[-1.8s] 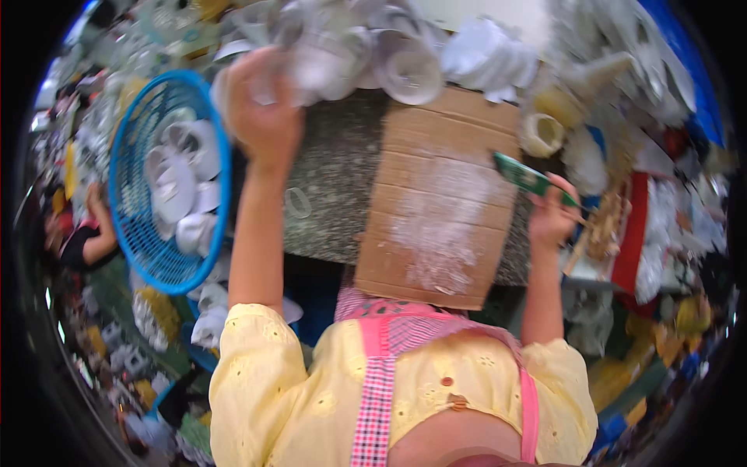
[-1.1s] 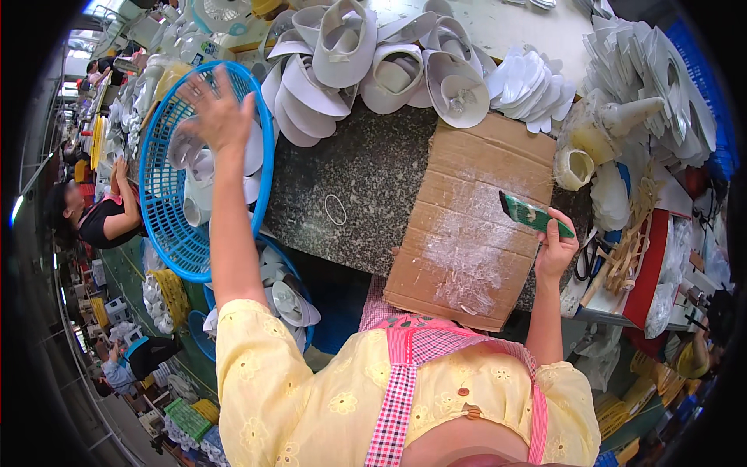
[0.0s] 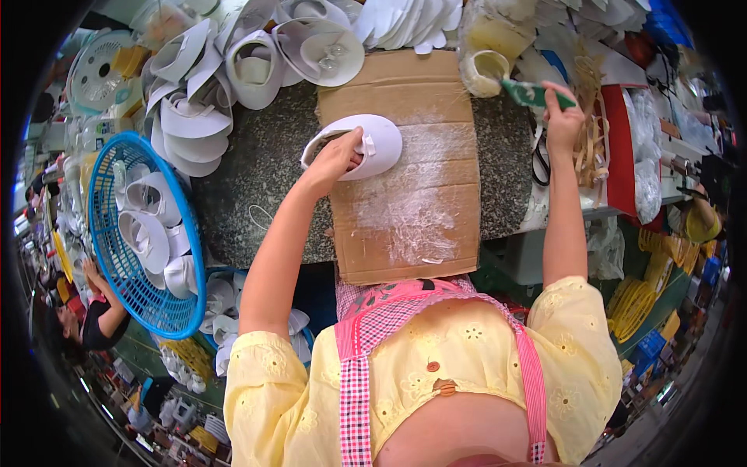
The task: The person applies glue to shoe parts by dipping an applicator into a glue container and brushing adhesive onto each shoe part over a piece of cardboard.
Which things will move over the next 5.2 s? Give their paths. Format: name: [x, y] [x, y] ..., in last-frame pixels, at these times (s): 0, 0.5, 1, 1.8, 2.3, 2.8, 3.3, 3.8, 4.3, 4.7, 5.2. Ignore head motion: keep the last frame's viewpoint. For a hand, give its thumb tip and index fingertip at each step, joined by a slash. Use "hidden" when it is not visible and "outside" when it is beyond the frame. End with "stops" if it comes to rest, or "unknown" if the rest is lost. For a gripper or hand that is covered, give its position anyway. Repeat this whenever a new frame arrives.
green glue brush: [537, 96] [401, 168] [474, 104] [397, 115] [422, 142] [500, 71] [485, 117] [407, 116] [402, 166] [389, 148] [343, 167]
white shoe upper: [355, 147] [351, 147] [351, 146] [353, 146] [329, 130] [341, 124] [365, 161] [362, 162] [341, 151] [337, 162] [311, 163]
left hand: [358, 129]/[365, 148] [351, 121]/[360, 141] [322, 175]/[329, 161] [295, 124]/[342, 128] [284, 117]/[328, 119] [369, 172]/[362, 150] [319, 132]/[367, 137] [277, 130]/[364, 127] [277, 110]/[340, 112] [324, 120]/[335, 145] [286, 122]/[319, 134]
right hand: [537, 89]/[533, 86] [405, 144]/[399, 141] [480, 103]/[478, 98] [411, 115]/[406, 108] [441, 125]/[434, 122] [509, 63]/[508, 60] [508, 106]/[498, 103] [416, 128]/[412, 122] [415, 155]/[410, 150] [394, 148]/[390, 143] [349, 178]/[341, 175]

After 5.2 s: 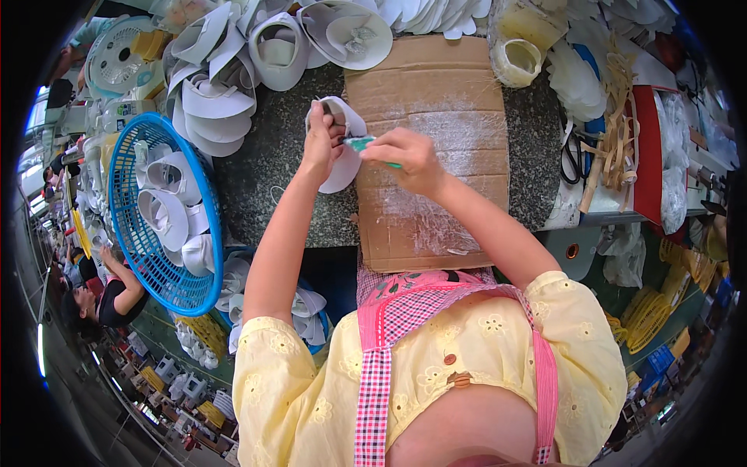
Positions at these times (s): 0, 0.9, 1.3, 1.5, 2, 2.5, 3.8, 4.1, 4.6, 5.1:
green glue brush: [371, 149] [558, 60] [532, 116] [459, 131] [450, 114] [426, 104] [391, 169] [393, 167] [379, 109] [376, 120]
white shoe upper: [338, 144] [314, 132] [361, 123] [361, 115] [376, 109] [402, 103] [371, 140] [370, 139] [365, 137] [365, 127]
left hand: [313, 102]/[347, 116] [282, 143]/[282, 128] [330, 132]/[323, 134] [349, 129]/[317, 124] [360, 123]/[332, 103] [372, 113]/[384, 81] [363, 165]/[340, 153] [359, 164]/[339, 150] [354, 162]/[338, 146] [351, 156]/[333, 136]
right hand: [377, 161]/[369, 158] [560, 53]/[558, 49] [551, 102]/[545, 99] [483, 115]/[474, 111] [458, 110]/[453, 103] [424, 119]/[416, 116] [393, 172]/[384, 167] [394, 167]/[385, 163] [380, 110]/[375, 102] [388, 132]/[377, 128]

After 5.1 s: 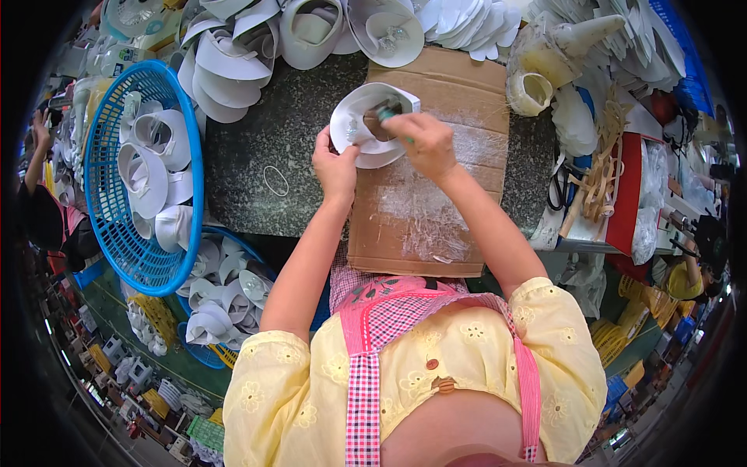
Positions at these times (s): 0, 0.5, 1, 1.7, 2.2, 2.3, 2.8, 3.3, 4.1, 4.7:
green glue brush: [392, 117] [405, 156] [487, 136] [485, 155] [545, 92] [562, 95] [442, 112] [433, 106] [574, 119] [453, 137]
white shoe upper: [372, 124] [360, 126] [92, 157] hidden hidden hidden hidden hidden hidden hidden
white shoe upper: [231, 58] [231, 58] [231, 58] [235, 52] [395, 127] [392, 125] [389, 127] [391, 128] [384, 116] [386, 109]
nested stack of white shoe uppers: [222, 96] [222, 96] [222, 96] [235, 98] [237, 195] stops
left hand: [353, 150]/[339, 126] [338, 150]/[326, 124] [127, 189]/[109, 173] [213, 73]/[204, 48] [403, 151]/[390, 141] [402, 154]/[386, 147] [394, 165]/[393, 140] [394, 161]/[387, 150] [390, 95]/[394, 115] [343, 82]/[398, 102]
right hand: [401, 131]/[392, 125] [429, 150]/[421, 146] [516, 139]/[510, 127] [509, 150]/[504, 142] [552, 87]/[553, 83] [570, 88]/[570, 83] [453, 102]/[449, 97] [434, 98]/[427, 94] [581, 118]/[580, 111] [469, 118]/[461, 116]

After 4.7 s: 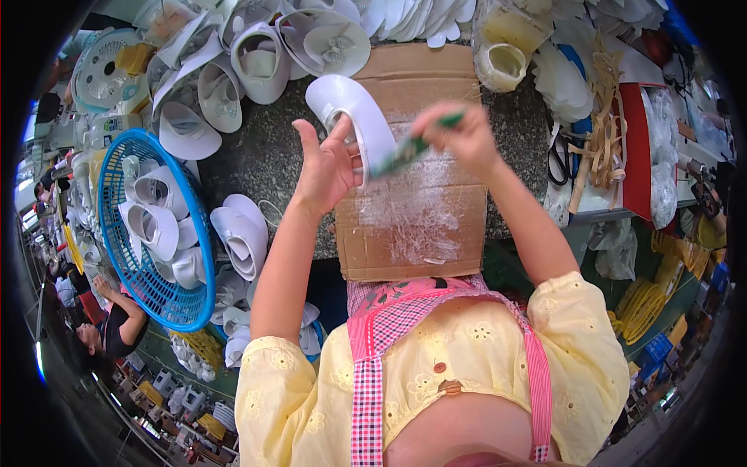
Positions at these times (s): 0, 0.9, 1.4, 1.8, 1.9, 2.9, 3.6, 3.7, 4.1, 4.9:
green glue brush: [413, 145] [548, 88] [537, 105] [454, 144] [439, 112] [470, 115] [402, 109] [396, 143] [421, 187] [526, 71]
white shoe upper: [353, 125] [344, 127] [338, 142] [376, 146] [383, 147] [340, 140] [366, 154] [361, 150] [347, 135] [328, 148]
left hand: [291, 120]/[362, 115] [346, 115]/[354, 142] [302, 187]/[325, 170] [358, 149]/[375, 136] [309, 133]/[386, 128] [353, 104]/[352, 116] [274, 112]/[358, 116] [269, 113]/[354, 114] [263, 104]/[343, 101] [334, 155]/[328, 133]
right hand: [426, 119]/[417, 119] [560, 80]/[557, 73] [560, 99]/[554, 92] [492, 115]/[478, 111] [464, 100]/[453, 92] [492, 112]/[486, 106] [426, 107]/[421, 99] [418, 135]/[411, 130] [440, 160]/[434, 156] [535, 72]/[532, 64]

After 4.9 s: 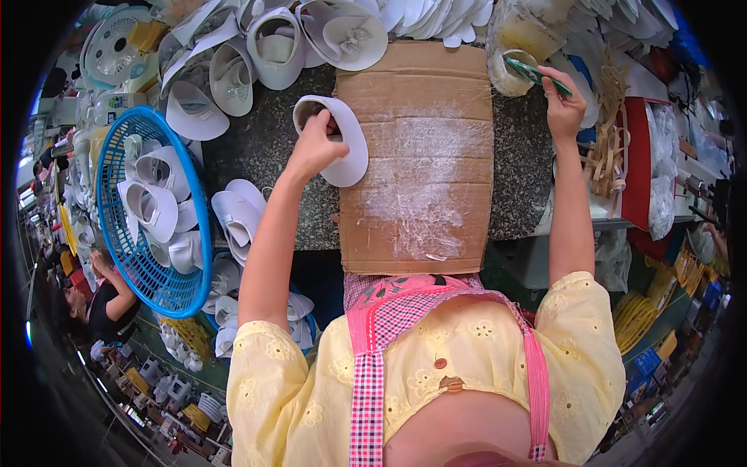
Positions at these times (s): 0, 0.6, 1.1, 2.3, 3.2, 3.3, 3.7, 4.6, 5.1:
green glue brush: [537, 76] [553, 82] [548, 68] [562, 97] [444, 137] [452, 127] [451, 137] [392, 163] [390, 194]
white shoe upper: [335, 139] [341, 131] [331, 143] [331, 135] [403, 130] [416, 127] [428, 129] [366, 148] [371, 158]
left hand: [342, 146]/[337, 123] [352, 135]/[334, 122] [363, 186]/[344, 169] [333, 191]/[340, 171] [365, 123]/[362, 109] [398, 124]/[391, 101] [420, 152]/[412, 104] [349, 173]/[322, 154] [353, 169]/[318, 152]
right hand: [546, 78]/[544, 70] [568, 81]/[565, 72] [571, 69]/[568, 62] [574, 95]/[573, 87] [444, 135]/[442, 129] [446, 128]/[444, 122] [445, 138]/[444, 130] [398, 177]/[390, 170] [400, 206]/[385, 207]

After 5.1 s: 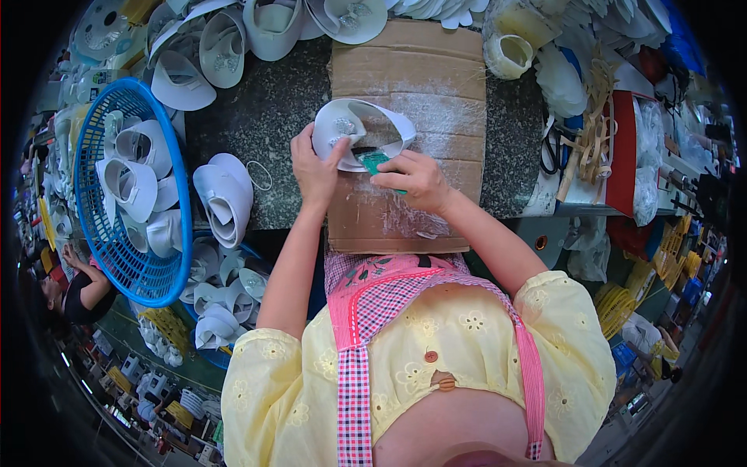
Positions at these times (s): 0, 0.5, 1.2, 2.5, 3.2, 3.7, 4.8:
green glue brush: [383, 168] [351, 143] [377, 110] [491, 131] [448, 128] [456, 123] [331, 93]
white shoe upper: [362, 133] [357, 137] [361, 135] [36, 198] [128, 235] stops
nested stack of white shoe uppers: [223, 198] [223, 198] [223, 198] [223, 198] [226, 191] [249, 79] [223, 64]
left hand: [344, 143]/[308, 125] [326, 149]/[313, 138] [333, 138]/[321, 124] [74, 187]/[68, 191] [244, 209]/[230, 211] [245, 115]/[237, 99] [231, 110]/[217, 110]
right hand: [393, 181]/[378, 181] [368, 163]/[356, 161] [379, 111]/[376, 104] [520, 128]/[513, 119] [473, 119]/[466, 110] [478, 118]/[473, 109] [311, 74]/[303, 70]

